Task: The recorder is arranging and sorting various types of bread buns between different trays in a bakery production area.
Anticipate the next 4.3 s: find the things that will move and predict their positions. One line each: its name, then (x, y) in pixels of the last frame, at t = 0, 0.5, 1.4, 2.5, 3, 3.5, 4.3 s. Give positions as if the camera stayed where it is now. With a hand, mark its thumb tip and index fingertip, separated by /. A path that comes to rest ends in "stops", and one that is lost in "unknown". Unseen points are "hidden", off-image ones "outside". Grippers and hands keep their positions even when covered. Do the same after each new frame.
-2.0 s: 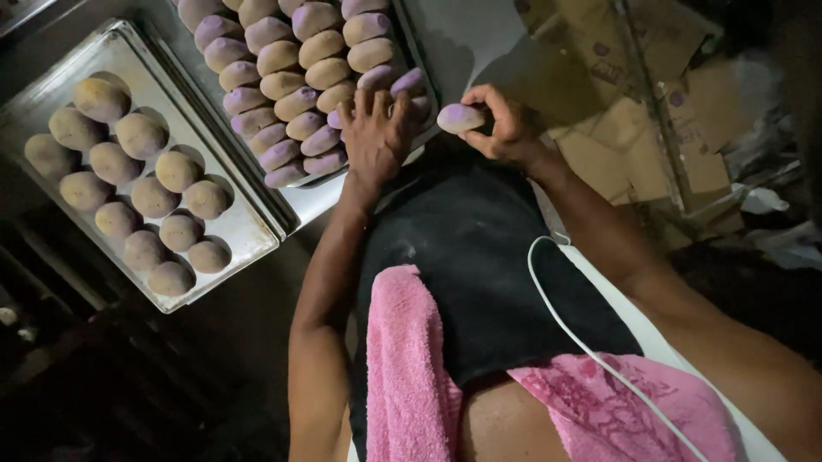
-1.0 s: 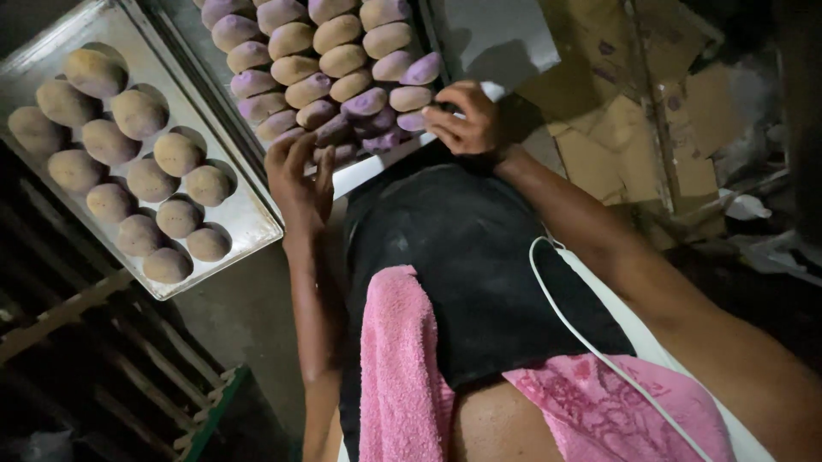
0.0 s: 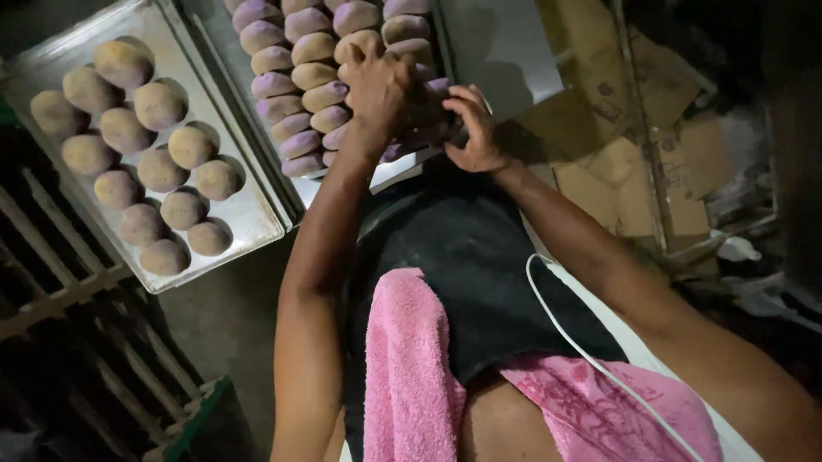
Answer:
metal tray packed with purple buns: (340, 71) (344, 55) (338, 57) (327, 38) stops
round tan-purple bun: (216, 178) (216, 178) (216, 178) (199, 197) (209, 187) (193, 58) hidden
pair of round tan buns: (175, 126) (175, 126) (175, 126) (168, 133) (186, 136) outside outside
left hand: (423, 79)/(412, 60) (330, 101)/(323, 78) (282, 160)/(307, 152) (208, 194)/(175, 198) (211, 185)/(161, 184) (214, 71)/(160, 24) outside
right hand: (443, 136)/(448, 98) (441, 142)/(450, 97) (469, 26)/(448, 18) (178, 122)/(122, 118) (210, 143)/(155, 145) (247, 39)/outside outside

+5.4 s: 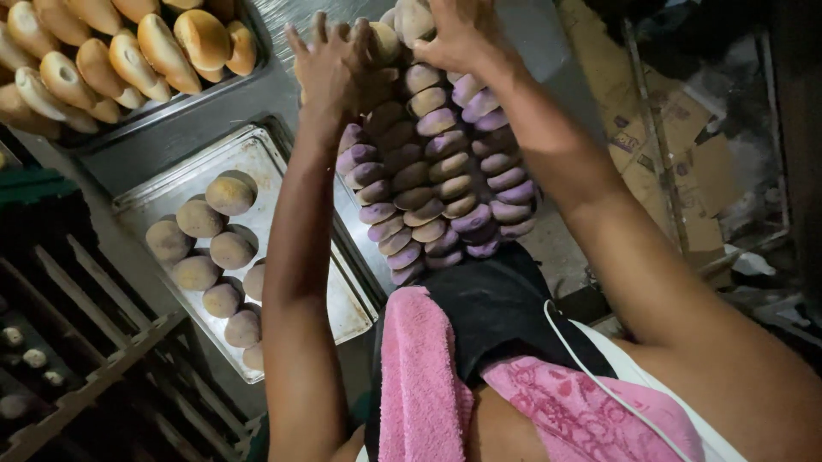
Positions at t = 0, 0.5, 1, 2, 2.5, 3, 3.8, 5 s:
pair of round tan buns: (401, 31) (420, 16) (401, 24) (401, 24) (401, 24) (401, 24) (401, 24) hidden
yellow-topped purple bun: (230, 194) (230, 194) (230, 194) (230, 194) (239, 170) (218, 185) (181, 237) (362, 88)
round tan-purple bun: (200, 217) (200, 217) (200, 217) (200, 217) (200, 217) (200, 217) (197, 234) (359, 94)
round tan-purple bun: (254, 357) (254, 357) (254, 357) (254, 357) (255, 357) (258, 366) (243, 343) (276, 351)
round tan-purple bun: (243, 329) (243, 329) (243, 329) (243, 329) (243, 329) (243, 329) (245, 322) (283, 329)
left hand: (386, 68)/(360, 20) (394, 53)/(378, 21) (356, 194)/(329, 177) (289, 338)/(270, 334) (262, 356)/(249, 367) (270, 365)/(243, 367) (249, 340)/(229, 333) (274, 356)/(266, 341)
right hand: (410, 38)/(417, 1) (421, 35)/(427, 0) (420, 107)/(416, 80) (242, 190)/(241, 169) (242, 165)/(237, 139) (225, 185)/(212, 157) (203, 242)/(177, 214) (367, 97)/(370, 63)

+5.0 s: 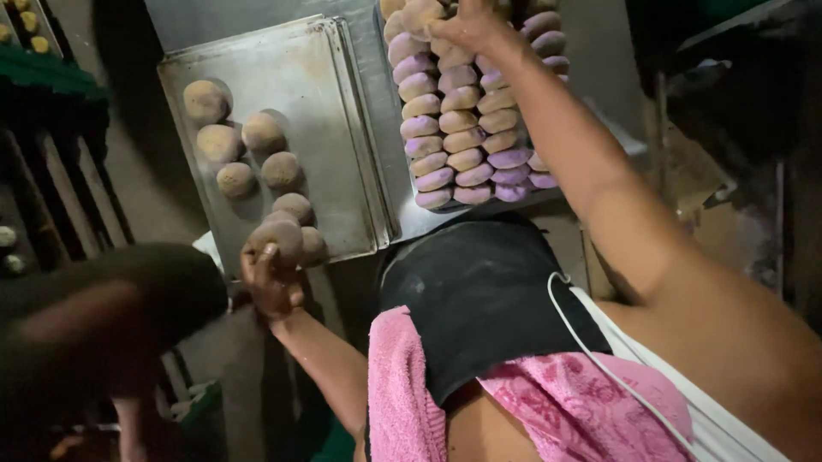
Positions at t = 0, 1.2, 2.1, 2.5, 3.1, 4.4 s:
round tan-purple bun: (270, 246) (453, 78) (445, 81) (439, 84) (420, 98) (420, 98)
round tan-purple bun: (281, 232) (444, 54) (435, 60) stops
pair of tan-purple buns: (272, 151) (272, 151) (272, 151) (272, 151) (272, 151) (271, 170)
left hand: (265, 251)/(261, 238) (439, 94)/(421, 50) (439, 91)/(415, 70) (426, 98)/(406, 78) (304, 246)/(280, 246) (319, 240)/(285, 222)
right hand: (431, 25)/outside (473, 89)/(485, 62) (450, 97)/(461, 52) (452, 98)/(461, 54) (316, 166)/(304, 145) (285, 185)/(270, 147)

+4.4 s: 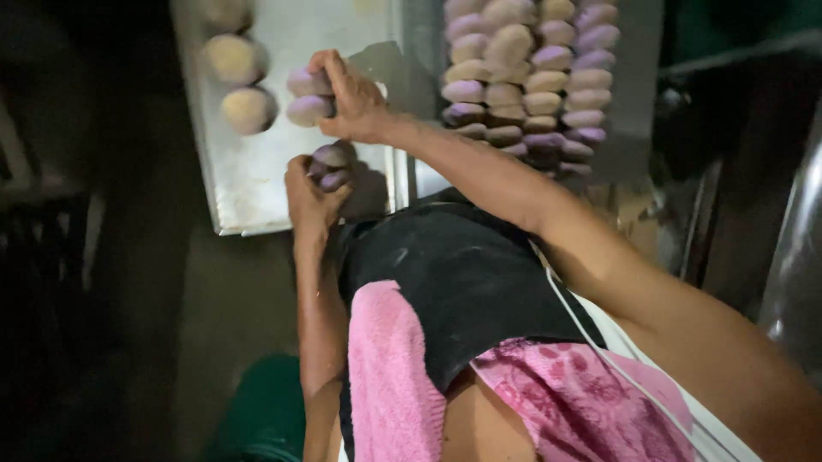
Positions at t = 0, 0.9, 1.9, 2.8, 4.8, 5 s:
pair of small purple buns: (330, 167) (457, 142) (504, 144) (512, 144) hidden (507, 146)
pair of tan-purple buns: (310, 96) (511, 84) stops
pair of large tan-purple buns: (230, 37) (230, 37) (230, 37) (230, 37) (345, 21) hidden
small tan-purple bun: (247, 109) (247, 109) (247, 109) (247, 109) (273, 117) (284, 125)
left hand: (348, 186)/(312, 161) (477, 160)/(458, 113) (516, 162)/(514, 145) (506, 168)/(501, 148) (288, 126)/(247, 113) (301, 131)/(268, 121)
right hand: (324, 117)/(321, 67) (517, 107)/(532, 82) (531, 140)/(540, 125) (541, 141)/(552, 126) (355, 48)/outside unknown

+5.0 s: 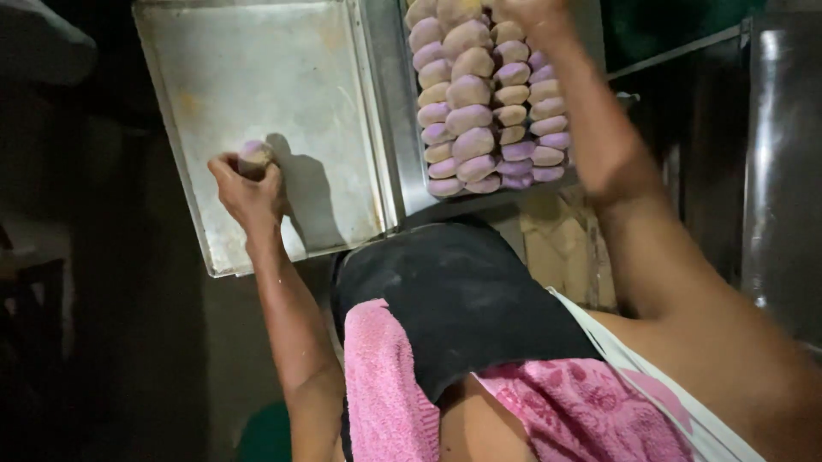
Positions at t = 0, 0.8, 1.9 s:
small tan-purple bun: (254, 158) (428, 138) (499, 23)
left hand: (272, 161)/(237, 155) (429, 154)/(400, 136) (416, 200)/(386, 189)

